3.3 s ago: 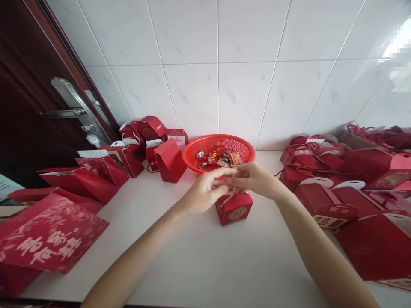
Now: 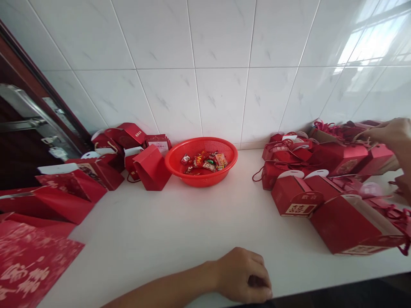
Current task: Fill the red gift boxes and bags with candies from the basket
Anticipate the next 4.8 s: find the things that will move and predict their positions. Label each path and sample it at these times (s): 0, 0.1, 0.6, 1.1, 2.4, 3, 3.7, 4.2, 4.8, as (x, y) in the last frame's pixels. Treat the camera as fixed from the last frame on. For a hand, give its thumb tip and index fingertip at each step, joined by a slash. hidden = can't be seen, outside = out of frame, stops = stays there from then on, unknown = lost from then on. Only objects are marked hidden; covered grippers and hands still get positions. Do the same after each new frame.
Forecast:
red floral gift bag with white characters: (32, 267) (32, 267) (32, 267) (32, 267) (146, 219) (181, 211) (191, 202) (191, 210) (201, 209)
left hand: (270, 302)/(269, 298) (270, 301)/(269, 298) (267, 301)/(268, 294) (214, 235)/(218, 236) (124, 198)/(136, 188) (160, 179)/(158, 172) (171, 174)/(172, 182) (176, 188)/(174, 204) (182, 193)/(183, 183)

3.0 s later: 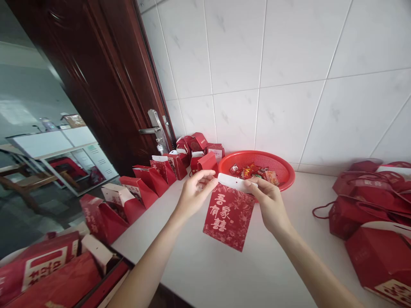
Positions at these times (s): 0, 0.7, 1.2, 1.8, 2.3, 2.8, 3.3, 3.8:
red floral gift bag with white characters: (229, 214) (239, 210) (237, 218) (246, 220) (251, 223) stops
left hand: (218, 180)/(217, 174) (226, 179)/(225, 186) (228, 192)/(223, 205) (231, 198)/(233, 189) (235, 177)/(240, 179) (255, 197)/(251, 190) (252, 166)/(246, 168) unknown
right hand: (244, 179)/(244, 188) (252, 180)/(257, 189) (251, 200)/(263, 207) (259, 202)/(265, 208) (281, 203)/(278, 215) (275, 219)/(278, 234) (272, 222)/(274, 237) (272, 222)/(274, 237)

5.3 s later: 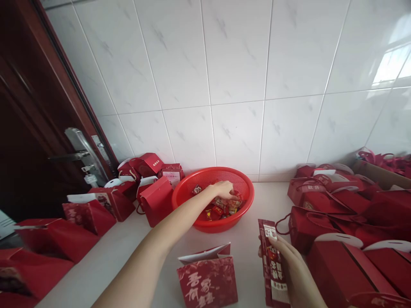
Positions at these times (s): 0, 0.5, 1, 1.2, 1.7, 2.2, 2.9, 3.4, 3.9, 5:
small dark red packet with round white label: hidden hidden hidden hidden hidden hidden hidden hidden (254, 206) (266, 247)
right hand: (266, 236)/(265, 239) (265, 237)/(263, 240) (265, 239)/(262, 243) (265, 238)/(263, 242) (266, 236)/(262, 241) (264, 238)/(261, 241) (263, 239)/(261, 246) (264, 239)/(261, 246) (266, 235)/(258, 242) (265, 238)/(261, 234)

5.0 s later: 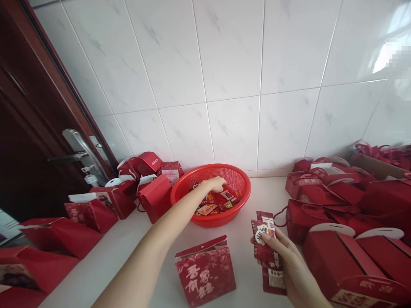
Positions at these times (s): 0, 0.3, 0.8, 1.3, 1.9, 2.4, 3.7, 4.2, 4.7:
small bright red candy: hidden hidden (236, 194) (249, 195) (252, 230) (247, 234) (246, 237) stops
left hand: (226, 189)/(225, 186) (231, 191)/(230, 188) (239, 200)/(236, 198) (242, 194)/(248, 191) (212, 198)/(214, 199) (220, 209)/(215, 208) (203, 199)/(208, 198) (207, 191)/(205, 190) (205, 193)/(204, 190)
right hand: (260, 231)/(256, 227) (261, 233)/(258, 228) (259, 232)/(256, 227) (265, 232)/(260, 228) (264, 235)/(263, 234) (257, 236)/(255, 234) (257, 238)/(255, 237) stops

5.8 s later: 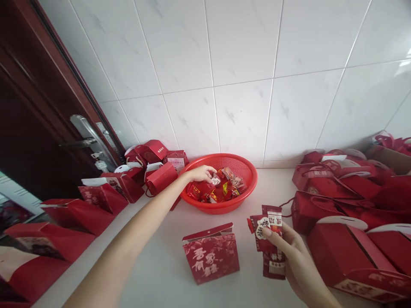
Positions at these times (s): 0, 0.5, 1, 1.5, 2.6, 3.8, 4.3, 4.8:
red floral gift bag with white characters: (211, 255) (211, 255) (211, 255) (211, 255) (211, 255) (211, 255) (215, 254) (220, 258)
long dark red snack packet: (274, 242) (274, 244) (274, 245) (273, 245) (273, 245) (246, 225) (251, 205) (244, 210)
small dark red packet with round white label: (261, 231) (262, 232) (261, 232) (260, 232) (260, 233) (237, 206) (244, 208) (239, 219)
small dark red packet with round white label: hidden hidden hidden hidden (201, 173) (207, 209) (215, 217) (217, 228)
left hand: (213, 185)/(217, 175) (206, 180)/(213, 171) (199, 204)/(208, 199) (208, 197)/(209, 194) (207, 171)/(206, 169) (201, 224)/(209, 198) (202, 231)/(214, 227) (203, 249)/(223, 226)
right hand: (263, 226)/(258, 226) (263, 227)/(259, 226) (262, 228)/(257, 226) (260, 228)/(257, 228) (260, 228)/(257, 228) (231, 210)/(230, 195) (234, 218)/(240, 207) (230, 229)/(237, 223)

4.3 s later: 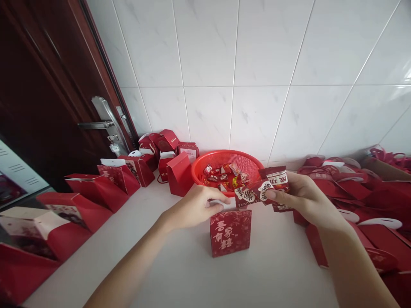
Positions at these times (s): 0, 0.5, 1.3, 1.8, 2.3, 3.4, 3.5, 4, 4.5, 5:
red floral gift bag with white characters: (231, 231) (235, 234) (233, 224) (231, 221) (232, 220) (233, 223) (234, 222) (233, 223) (231, 221) (237, 228)
long dark red snack packet: (277, 187) (269, 190) (251, 201) (261, 190) (258, 188) (241, 189) (245, 185) (261, 183) (250, 188) (266, 207)
small dark red packet with round white label: (265, 192) (259, 200) (245, 210) (248, 192) (241, 192) (232, 205) (234, 209) hidden hidden hidden
small bright red candy: hidden hidden hidden hidden hidden hidden (235, 191) (245, 189) (234, 197) (245, 213)
small dark red packet with round white label: (245, 195) (245, 203) (235, 209) hidden hidden hidden hidden hidden hidden hidden
left hand: (225, 209)/(234, 207) (225, 224)/(241, 207) (220, 214)/(241, 196) (222, 205)/(235, 196) (225, 205)/(237, 196) (227, 214)/(236, 199) (226, 214)/(237, 196) (223, 209)/(237, 195) (220, 207)/(236, 193) (228, 235)/(248, 223)
right hand: (264, 194)/(264, 189) (259, 203)/(260, 202) (244, 210)/(249, 213) (246, 194)/(247, 192) (240, 192)/(245, 192) (228, 201)/(236, 200) (231, 197)/(235, 195) (244, 191)/(246, 178) (234, 200)/(234, 196) (247, 213)/(246, 213)

